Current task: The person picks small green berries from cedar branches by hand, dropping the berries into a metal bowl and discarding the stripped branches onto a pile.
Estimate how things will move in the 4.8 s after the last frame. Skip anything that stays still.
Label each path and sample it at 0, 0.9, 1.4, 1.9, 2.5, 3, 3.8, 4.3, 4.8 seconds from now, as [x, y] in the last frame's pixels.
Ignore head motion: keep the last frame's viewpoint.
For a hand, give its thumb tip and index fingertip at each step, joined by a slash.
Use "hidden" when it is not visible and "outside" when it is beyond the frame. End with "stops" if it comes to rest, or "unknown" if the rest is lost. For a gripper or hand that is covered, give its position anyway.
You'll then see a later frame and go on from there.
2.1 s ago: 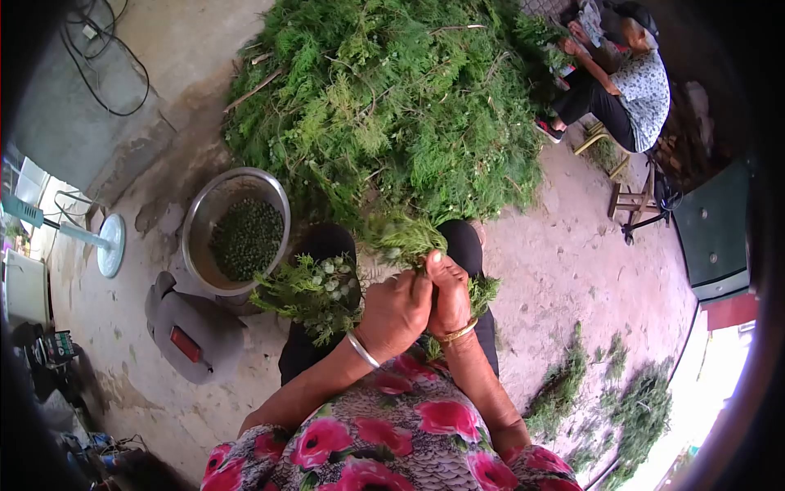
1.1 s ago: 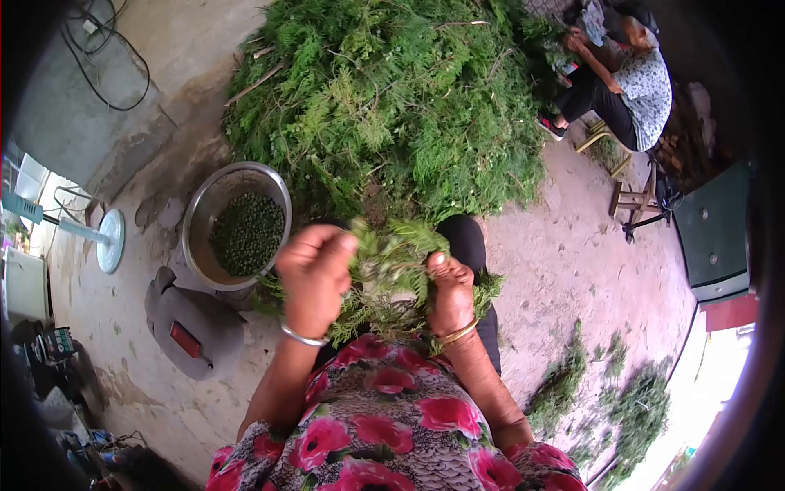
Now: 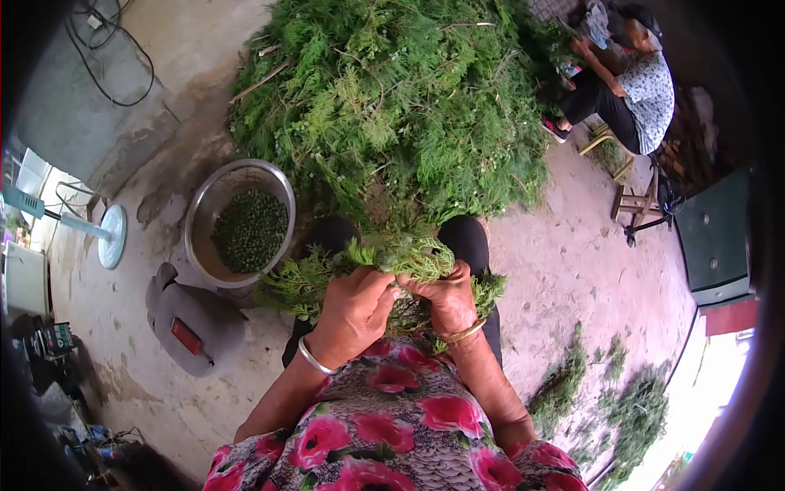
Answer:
green cedar branch: [405, 258] [404, 256] [394, 261] [393, 257] [393, 257] [386, 262] [391, 250] [395, 253] [371, 277]
handful of green berries: hidden [373, 306] hidden hidden hidden hidden hidden [301, 291] hidden
left hand: [397, 290]/[394, 280] [370, 299]/[383, 282] [379, 276]/[379, 276] [376, 276]/[374, 276] [373, 278]/[378, 269] [344, 276]/[356, 271] [383, 281]/[381, 283] [288, 278]/[302, 271] [213, 224]/[203, 201]
right hand: [404, 276]/[405, 263] [406, 263]/[427, 246] [402, 279]/[409, 247] [398, 278]/[406, 252] [398, 275]/[403, 269] [390, 272]/[393, 255] [397, 260]/[400, 250] [405, 254]/[409, 243] [392, 274]/[392, 260]

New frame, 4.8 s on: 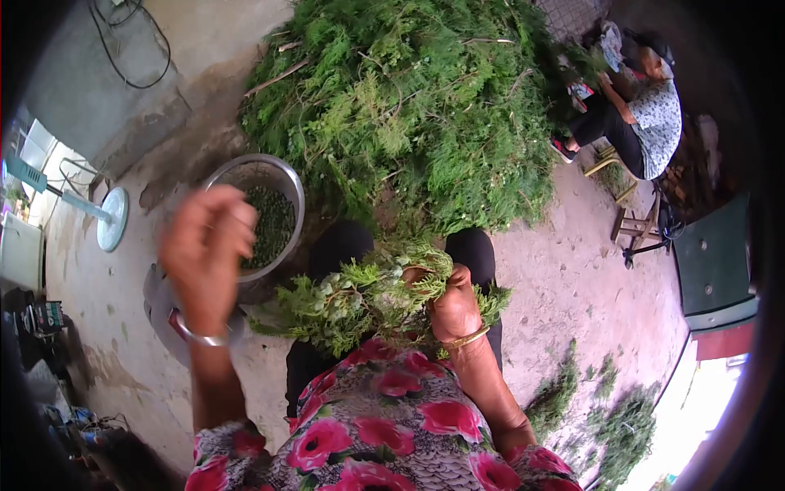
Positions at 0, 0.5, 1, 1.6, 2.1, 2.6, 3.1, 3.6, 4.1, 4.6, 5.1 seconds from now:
green cedar branch: [392, 282] [402, 288] [396, 300] [387, 304] [382, 317] [388, 325] [396, 333] [411, 317] [410, 310] [414, 300] [407, 307]
handful of green berries: hidden hidden hidden hidden [285, 282] [284, 286] [283, 291] [286, 290] [288, 288] [292, 299] [296, 311]
left hand: [244, 217]/[235, 192] [381, 290]/[374, 271] [369, 297]/[362, 274] [371, 290]/[359, 277] [286, 256]/[295, 246] [359, 314]/[354, 305] [286, 264]/[301, 264] [397, 316]/[392, 309] [296, 256]/[311, 243] [387, 307]/[390, 292] [305, 279]/[310, 273]
right hand: [413, 281]/[414, 267] [402, 300]/[397, 282] [406, 296]/[398, 294] [390, 308]/[409, 316] [410, 310]/[407, 310] [411, 320]/[410, 317] [453, 315]/[439, 313] [444, 293]/[436, 304] [460, 282]/[469, 293] [446, 285]/[450, 292] [459, 282]/[460, 288]

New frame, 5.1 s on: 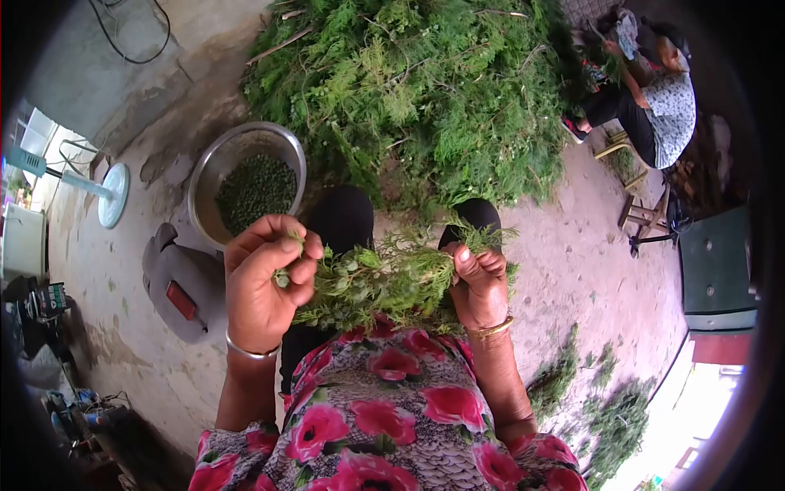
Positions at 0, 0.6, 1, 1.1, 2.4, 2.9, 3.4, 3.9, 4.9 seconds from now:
green cedar branch: [407, 277] [410, 263] [407, 258] [407, 260] [415, 237] [400, 240] [391, 238] [405, 245] [408, 247]
handful of green berries: [282, 277] hidden hidden hidden [264, 283] hidden hidden hidden hidden
left hand: [293, 242]/[299, 235] [392, 281]/[382, 272] [384, 274]/[380, 272] [340, 244]/[346, 246] [272, 236]/[279, 231] [200, 176]/[171, 165] [364, 289]/[354, 252] [370, 285]/[366, 257] [354, 267]/[346, 258]
right hand: [465, 252]/[466, 258] [435, 249]/[451, 263] [438, 236]/[443, 263] [441, 236]/[441, 256] [463, 215]/[457, 233] [456, 218]/[444, 227] [433, 236]/[439, 194] [389, 298]/[392, 287] [398, 288]/[390, 268]

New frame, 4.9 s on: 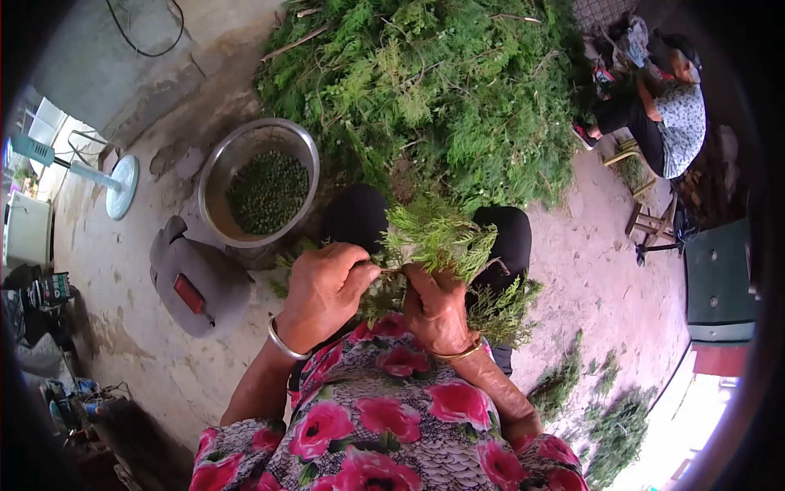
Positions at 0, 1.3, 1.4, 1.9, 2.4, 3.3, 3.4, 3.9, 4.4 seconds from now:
green cedar branch: [427, 249] [427, 249] [426, 248] [430, 247] [433, 246] [442, 253] [441, 255] [437, 276] [444, 258]
left hand: [374, 267]/[366, 258] [398, 290]/[401, 282] [393, 289]/[397, 288] [393, 271]/[392, 261] [398, 279]/[397, 267] [401, 277]/[412, 262] [409, 277]/[415, 266] [394, 292]/[408, 282] [409, 309]/[406, 324]
right hand: [415, 289]/[408, 269] [417, 293]/[411, 270] [418, 291]/[410, 268] [423, 295]/[415, 275] [410, 283]/[413, 274] [424, 280]/[421, 269] [420, 279]/[418, 269] [435, 305]/[430, 278] [441, 278]/[442, 262]

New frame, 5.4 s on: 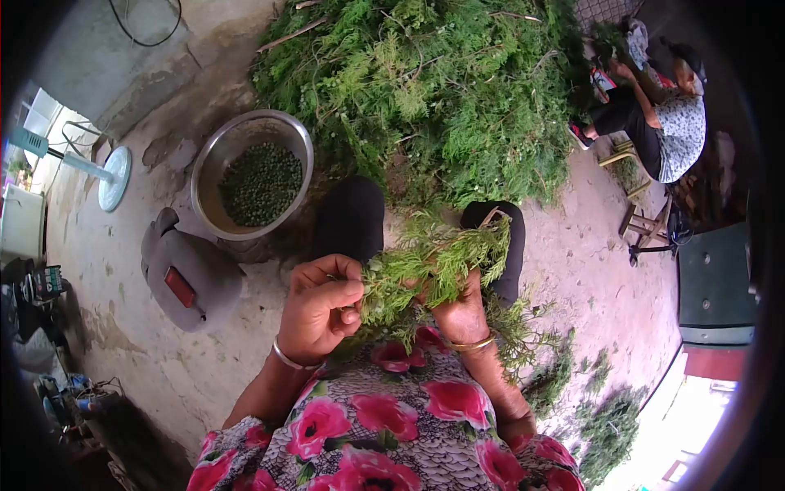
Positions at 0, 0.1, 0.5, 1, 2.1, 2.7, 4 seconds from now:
green cedar branch: [435, 264] [439, 257] [442, 255] [451, 238] [443, 264] stops
left hand: [361, 285]/[357, 282] [362, 276]/[360, 275] [379, 279]/[374, 281] [371, 296]/[382, 305] [392, 276]/[388, 291] [404, 306]/[393, 286] [393, 298]/[385, 303]
right hand: [410, 287]/[412, 270] [413, 275]/[416, 268] [414, 274]/[412, 266] [430, 251]/[432, 254] [429, 299]/[444, 270] [428, 292]/[441, 263] [425, 297]/[423, 285]

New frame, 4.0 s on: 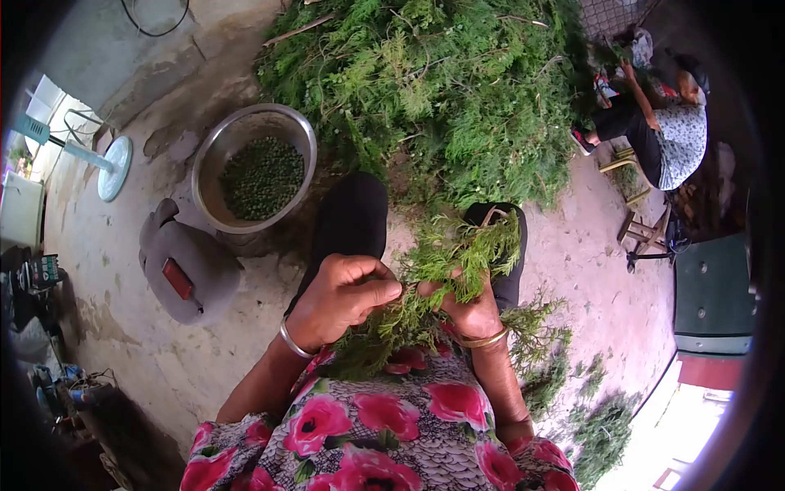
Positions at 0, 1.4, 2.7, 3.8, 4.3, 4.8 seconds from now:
green cedar branch: [451, 264] [463, 260] [448, 287] [453, 249] [448, 263] [446, 271]
left hand: [398, 292]/[390, 297] [388, 269]/[386, 267] [388, 273]/[396, 263] [353, 251]/[359, 249] [384, 253]/[401, 252] [397, 279]/[402, 268]
right hand: [430, 293]/[429, 280] [446, 283]/[448, 256] [429, 309]/[425, 280] [460, 248]/[458, 238] [444, 269]/[443, 256] [440, 276]/[434, 264]

